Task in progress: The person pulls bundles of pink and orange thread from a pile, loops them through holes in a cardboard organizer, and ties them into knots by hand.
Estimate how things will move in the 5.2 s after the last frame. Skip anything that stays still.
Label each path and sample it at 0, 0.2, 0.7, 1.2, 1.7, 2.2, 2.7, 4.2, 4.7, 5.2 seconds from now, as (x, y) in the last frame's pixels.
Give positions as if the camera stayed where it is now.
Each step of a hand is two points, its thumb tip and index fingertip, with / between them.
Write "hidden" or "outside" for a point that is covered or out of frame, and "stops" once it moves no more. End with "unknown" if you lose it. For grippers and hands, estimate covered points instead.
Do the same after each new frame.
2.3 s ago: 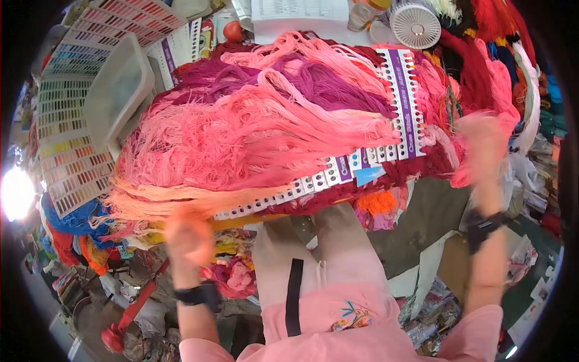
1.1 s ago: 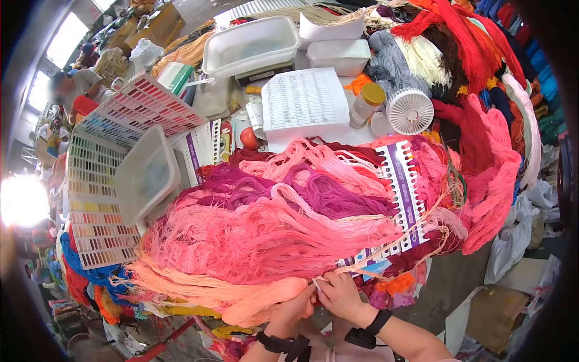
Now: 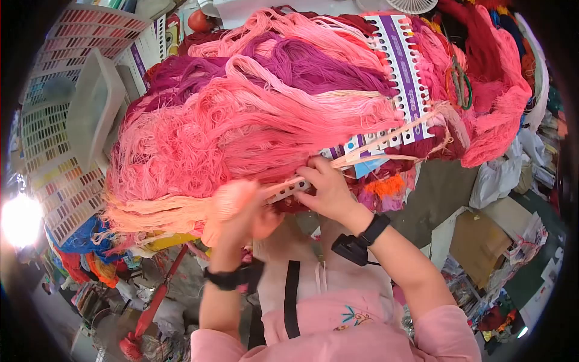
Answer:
large peach thread skein: (237, 201) (171, 250) (185, 311) (172, 342) (170, 351) (161, 354) (160, 348) (153, 350) (158, 344) (171, 269)
thin peach thread bundle: (371, 147) (219, 204) (142, 258) hidden hidden hidden hidden hidden hidden hidden
thin peach thread bundle: hidden hidden hidden hidden hidden hidden hidden outside outside (308, 251)
left hand: (265, 194)/(270, 190) (141, 230)/(150, 223) (177, 309)/(203, 279) (175, 347)/(191, 332) (169, 356)/(188, 343) (164, 360)/(176, 351) (167, 352)/(172, 348) (155, 353)/(156, 345) (168, 354)/(180, 352) (163, 264)/(163, 258)
right hand: (306, 188)/(304, 174) (299, 189)/(299, 171) (234, 287)/(236, 281) (196, 358)/(194, 357) outside/(182, 358) outside/(177, 361) outside (166, 361)/(167, 361) outside (527, 146)/(526, 145)

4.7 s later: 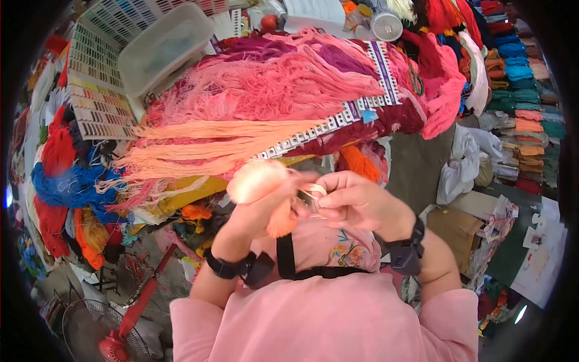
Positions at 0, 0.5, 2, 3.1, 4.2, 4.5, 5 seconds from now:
large peach thread skein: (262, 187) (184, 232) (319, 122) (315, 146) (352, 165) stops
white perforated thread organizer card: (317, 132) (317, 132) (336, 125) (322, 129) stops
thin peach thread bundle: (315, 191) (363, 121) (379, 89) (301, 99) hidden hidden hidden
left hand: (287, 182)/(300, 181) (177, 224)/(175, 221) (330, 115)/(331, 117) (311, 136)/(313, 134) (370, 154)/(373, 142) (371, 152)/(373, 139) (365, 154)/(370, 142)
right hand: (327, 196)/(328, 202) (453, 90)/(452, 90) (349, 119)/(347, 111) (344, 128)/(346, 122) (393, 163)/(391, 162) (395, 163)/(388, 162) (399, 164)/(389, 164)

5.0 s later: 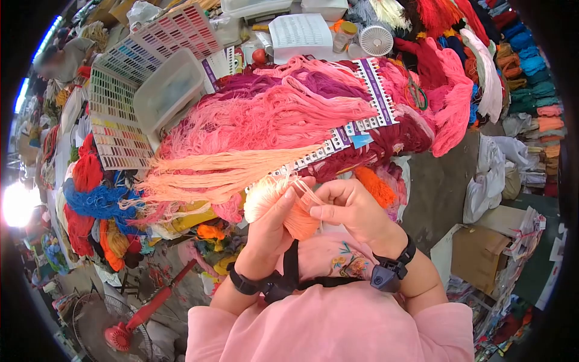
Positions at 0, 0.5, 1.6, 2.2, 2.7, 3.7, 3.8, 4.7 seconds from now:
large peach thread skein: (276, 203) (285, 203) (284, 207) (284, 204) (284, 201) (209, 215) (247, 193) (312, 144)
white perforated thread organizer card: (315, 156) (315, 156) (315, 156) (315, 156) (315, 156) (315, 156) (315, 156) (329, 150)
thin peach thread bundle: hidden hidden (321, 187) (317, 184) (319, 183) (444, 109) (423, 86) (375, 110)
left hand: (286, 191)/(303, 177) (293, 194)/(313, 182) (298, 196)/(310, 183) (298, 192)/(314, 185) (297, 190)/(309, 181) (194, 207)/(200, 203) (240, 180)/(246, 177) (325, 137)/(326, 139)
right hand: (318, 200)/(307, 200) (318, 205)/(314, 204) (322, 202)/(315, 201) (313, 200)/(303, 193) (321, 194)/(316, 195) (475, 86)/(472, 84) (418, 91)/(415, 90) (345, 137)/(343, 133)

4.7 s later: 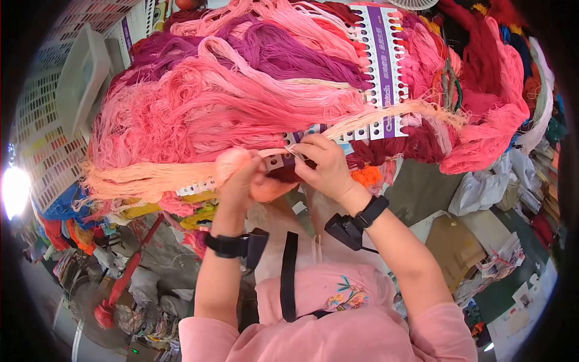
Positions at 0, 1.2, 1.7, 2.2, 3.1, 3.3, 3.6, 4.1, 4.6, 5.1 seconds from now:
large peach thread skein: (240, 170) (118, 230) (140, 303) (137, 328) (154, 347) (156, 349) (158, 349) (153, 355) (152, 351) (146, 340)
white perforated thread organizer card: (279, 159) (270, 159) (265, 155) stops
thin peach thread bundle: (371, 118) (172, 172) (92, 254) hidden hidden hidden hidden hidden hidden hidden
left hand: (264, 155)/(268, 157) (87, 214)/(92, 204) (120, 301)/(161, 274) (148, 336)/(165, 327) (141, 350)/(176, 339) (140, 348)/(173, 340) (144, 356)/(181, 331) (130, 351)/(171, 348) (134, 350)/(172, 341) unknown
right hand: (299, 160)/(298, 151) (283, 167)/(286, 144) (165, 306)/(163, 301) (173, 353)/(164, 345) (176, 358)/(175, 355) outside outside/(170, 357) outside outside/(160, 350) outside

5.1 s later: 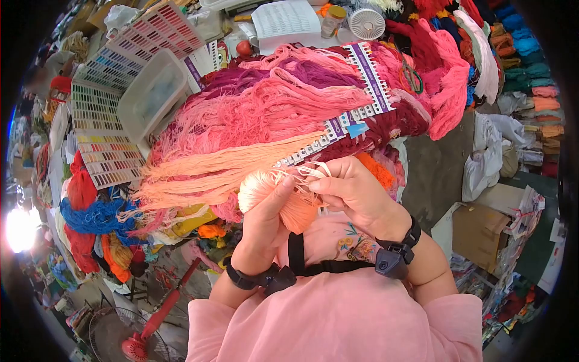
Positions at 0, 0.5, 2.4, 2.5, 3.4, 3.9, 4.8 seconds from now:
large peach thread skein: (276, 197) (269, 193) (235, 192) (278, 162) (320, 131) (324, 126) (323, 120)
white perforated thread organizer card: (309, 148) (309, 148) (309, 148) (309, 148) (335, 136) (340, 135) (340, 138)
thin peach thread bundle: (315, 170) (314, 171) (444, 104) (432, 78) (384, 102) (385, 104) (388, 108)
right hand: (314, 183)/(314, 191) (303, 188)/(292, 180) (456, 65)/(452, 63) (409, 78)/(405, 78) (356, 116)/(353, 110) (353, 122)/(349, 112) (352, 116)/(349, 110)

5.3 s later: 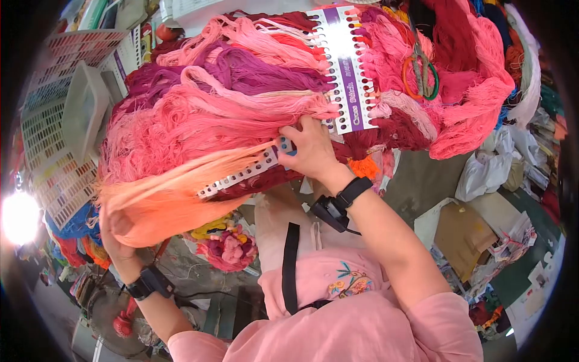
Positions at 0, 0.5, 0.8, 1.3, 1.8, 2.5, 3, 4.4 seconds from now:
large peach thread skein: (149, 224) (189, 264) (175, 294) (166, 323) (158, 316) (156, 332) (165, 332) (171, 330)
white perforated thread organizer card: (270, 158) (249, 176) stops
thin peach thread bundle: (194, 169) (174, 162) stops
left hand: (107, 203)/(113, 204) (176, 256)/(204, 227) (180, 296)/(198, 265) (156, 326)/(182, 302) (147, 315)/(168, 291) (144, 335)/(165, 312) (151, 336)/(174, 308) (155, 335)/(177, 303)
right hand: (284, 151)/(286, 133) (234, 237)/(233, 229) (206, 297)/(202, 297) (186, 329)/(180, 323) (166, 331)/(158, 323) (169, 330)/(165, 327) (173, 344)/(174, 343) (176, 344)/(174, 338)

